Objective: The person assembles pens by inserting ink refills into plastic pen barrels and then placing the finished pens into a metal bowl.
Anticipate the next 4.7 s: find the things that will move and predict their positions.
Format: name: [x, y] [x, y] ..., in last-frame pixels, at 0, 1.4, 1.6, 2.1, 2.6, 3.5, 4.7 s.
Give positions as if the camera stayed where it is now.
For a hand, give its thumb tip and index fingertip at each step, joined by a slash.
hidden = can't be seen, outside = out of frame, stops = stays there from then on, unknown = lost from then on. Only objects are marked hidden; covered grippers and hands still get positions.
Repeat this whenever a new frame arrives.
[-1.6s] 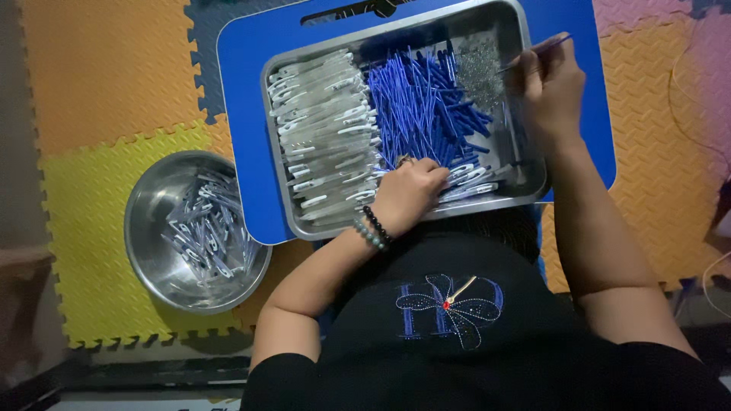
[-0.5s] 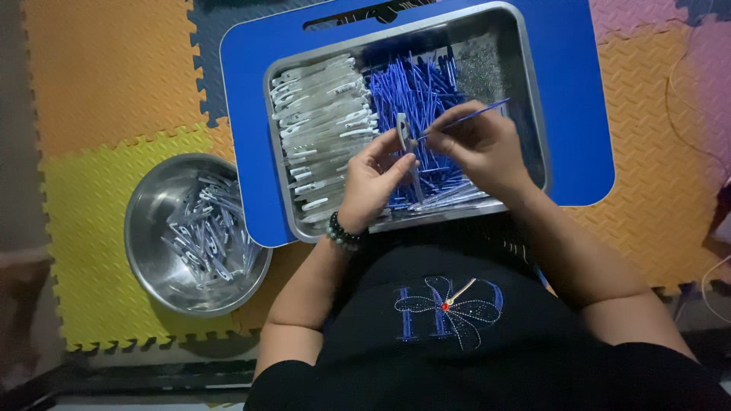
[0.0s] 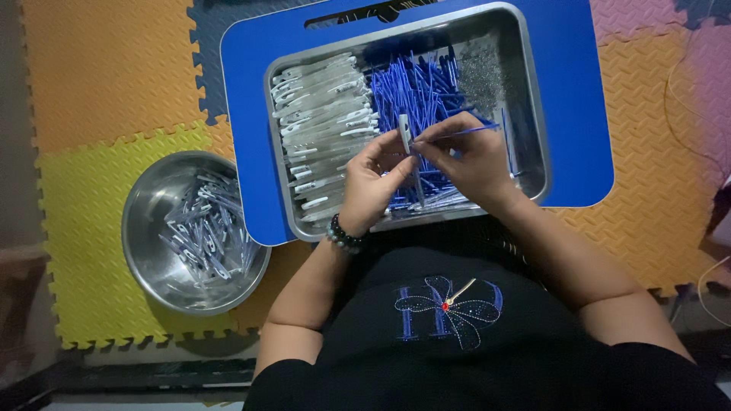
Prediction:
clear pen barrel with white clip: [411, 156] [414, 190] [407, 198] [396, 200] [382, 201] [344, 186] hidden
blue ink refill: hidden hidden hidden hidden [417, 151] [521, 65] [540, 67]
left hand: [417, 160]/[403, 129] [420, 193]/[418, 162] [412, 201]/[417, 172] [400, 175]/[404, 156] [394, 179]/[402, 171] [348, 199]/[350, 186] [425, 170]/[426, 151]
right hand: [419, 145]/[429, 136] [433, 116]/[429, 121] [475, 75]/[462, 77] [422, 133]/[405, 147] [433, 123]/[420, 125] [510, 70]/[504, 70] [499, 81]/[502, 77]

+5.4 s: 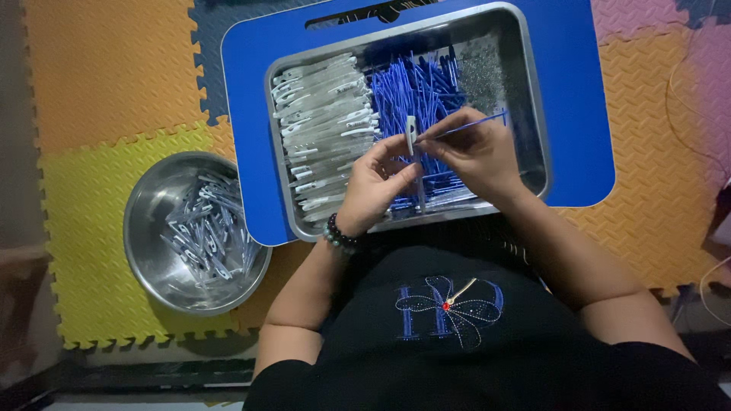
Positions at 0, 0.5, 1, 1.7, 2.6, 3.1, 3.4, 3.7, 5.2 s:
clear pen barrel with white clip: [416, 161] [415, 159] [411, 158] [417, 176] [398, 198] [388, 194] [388, 197] [385, 196] hidden
blue ink refill: [464, 127] [462, 136] [449, 164] hidden hidden hidden hidden hidden hidden
blue ink refill: hidden hidden hidden hidden hidden [418, 146] [419, 149] [419, 151] [547, 61]
left hand: [419, 168]/[411, 135] [418, 166]/[407, 134] [417, 163]/[406, 133] [419, 185]/[417, 152] [405, 175]/[407, 148] [400, 170]/[406, 162] [400, 172]/[408, 164] [398, 172]/[406, 164] [467, 189]/[468, 191]
right hand: [418, 146]/[427, 135] [421, 145]/[430, 137] [410, 148]/[409, 146] [422, 132]/[425, 137] [431, 121]/[418, 124] [429, 127]/[416, 133] [431, 129]/[421, 132] [430, 132]/[420, 134] [542, 59]/[537, 68]

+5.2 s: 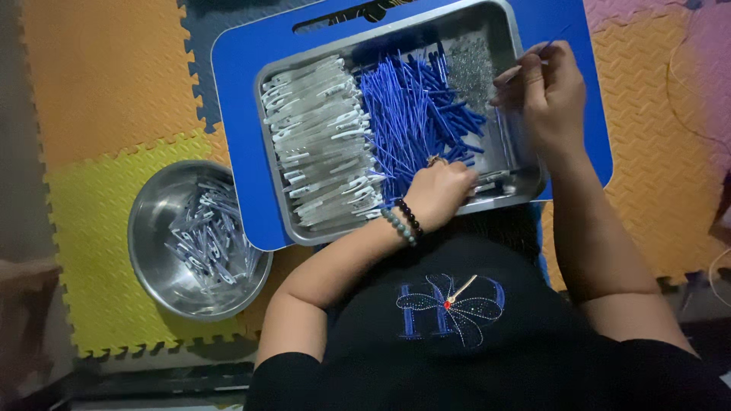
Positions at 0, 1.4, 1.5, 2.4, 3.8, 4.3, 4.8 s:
clear pen barrel with white clip: hidden [401, 166] [401, 166] [386, 160] [390, 189] [385, 196] [372, 204]
blue ink refill: [533, 55] [448, 138] [448, 138] hidden hidden hidden hidden
left hand: [463, 187]/[463, 189] [409, 170]/[403, 137] [409, 168]/[402, 136] [395, 162]/[379, 131] [396, 197]/[398, 164] [388, 181]/[393, 158] [381, 184]/[390, 179]
right hand: [528, 54]/[524, 62] [408, 156]/[416, 141] [406, 157]/[415, 143] [394, 147]/[399, 133] [462, 72]/[456, 78] [411, 135]/[395, 150] [417, 126]/[411, 125]

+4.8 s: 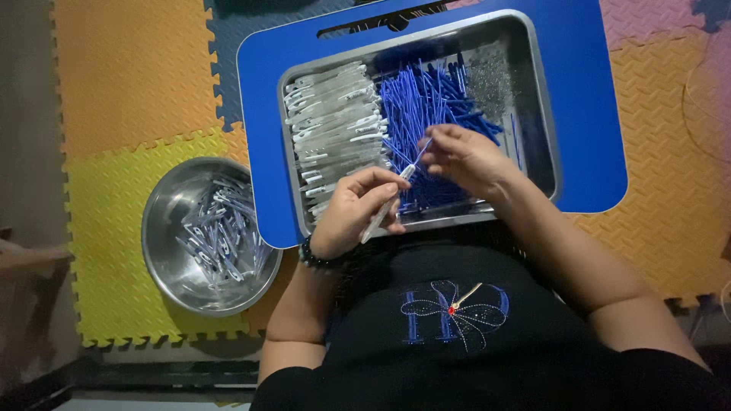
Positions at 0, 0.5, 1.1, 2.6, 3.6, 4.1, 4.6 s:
clear pen barrel with white clip: [387, 203] [382, 206] [352, 173] hidden hidden hidden hidden
clear pen barrel with white clip: hidden hidden hidden [425, 161] [422, 161] [406, 162] [420, 183]
blue ink refill: [423, 152] [426, 151] [537, 56] [515, 120] [467, 156] [467, 133] hidden
left hand: [397, 184]/[405, 180] [394, 189]/[403, 181] [351, 183]/[350, 170] [426, 160]/[422, 126] [426, 162]/[414, 132] [411, 160]/[396, 127] [423, 190]/[423, 157]
right hand: [433, 131]/[427, 130] [429, 141]/[422, 143] [509, 71]/[505, 69] [463, 134]/[471, 121] [421, 151]/[431, 149] [430, 147]/[442, 109] [427, 144]/[429, 147]

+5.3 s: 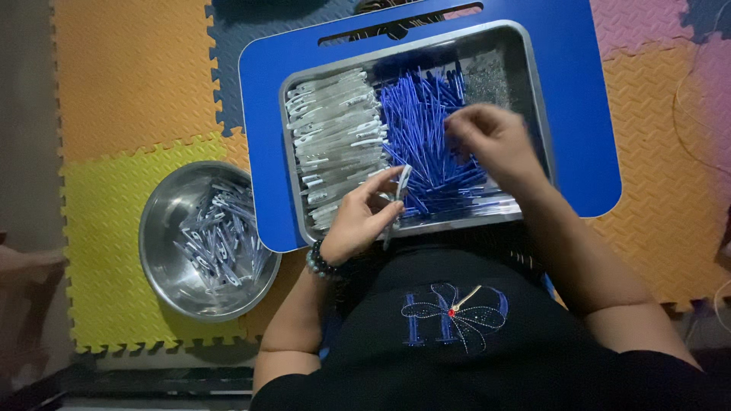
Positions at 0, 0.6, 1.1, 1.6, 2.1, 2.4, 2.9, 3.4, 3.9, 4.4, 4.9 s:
clear pen barrel with white clip: [396, 203] [395, 213] [384, 216] [370, 221] [344, 188] hidden hidden hidden hidden hidden hidden
blue ink refill: hidden hidden [420, 165] [422, 168] [487, 104] [517, 78] [529, 75] [540, 73] [545, 74] [543, 73] [549, 70]
small bunch of pens: hidden hidden hidden hidden hidden hidden hidden hidden [187, 227] [278, 214] [474, 186]
left hand: [400, 205]/[401, 166] [406, 192]/[414, 185] [396, 194]/[404, 179] [386, 200]/[389, 186] [349, 189]/[344, 183] [278, 182]/[276, 173] [249, 248]/[235, 247] [262, 247]/[252, 246] [199, 219]/[208, 231] [270, 185]/[274, 163] [426, 198]/[433, 184]
right hand: [454, 123]/[450, 123] [417, 161]/[408, 168] [430, 144]/[416, 149] [441, 135]/[429, 146] [480, 107]/[481, 94] [498, 78]/[506, 72] [520, 83]/[520, 82] [530, 72]/[531, 74] [530, 71]/[532, 74] [527, 74]/[527, 77] [545, 69]/[535, 80]

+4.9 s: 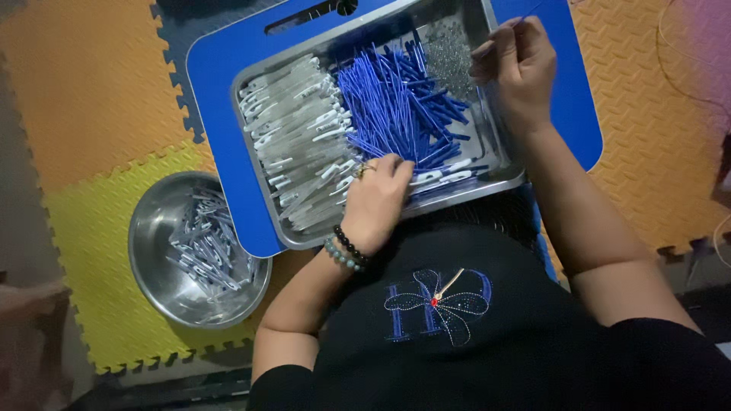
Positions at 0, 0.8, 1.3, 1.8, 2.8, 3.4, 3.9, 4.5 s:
clear pen barrel with white clip: hidden [381, 163] [383, 164] [378, 160] [392, 183] [384, 189] [364, 192] [356, 201]
blue ink refill: [508, 27] [432, 134] [431, 141] [410, 181] hidden hidden hidden hidden
small bunch of pens: [428, 179] [381, 205] stops
left hand: [401, 183]/[406, 167] [383, 174]/[380, 140] [389, 177]/[382, 141] [389, 168]/[375, 137] [389, 194]/[388, 161] [382, 198]/[384, 163] [364, 192]/[366, 160] [361, 181]/[370, 171]
right hand: [503, 27]/[496, 41] [387, 153]/[397, 140] [386, 155]/[397, 144] [379, 167]/[373, 160] [393, 110]/[397, 118] [391, 109]/[390, 115] [396, 108]/[393, 86] [397, 120]/[386, 125]

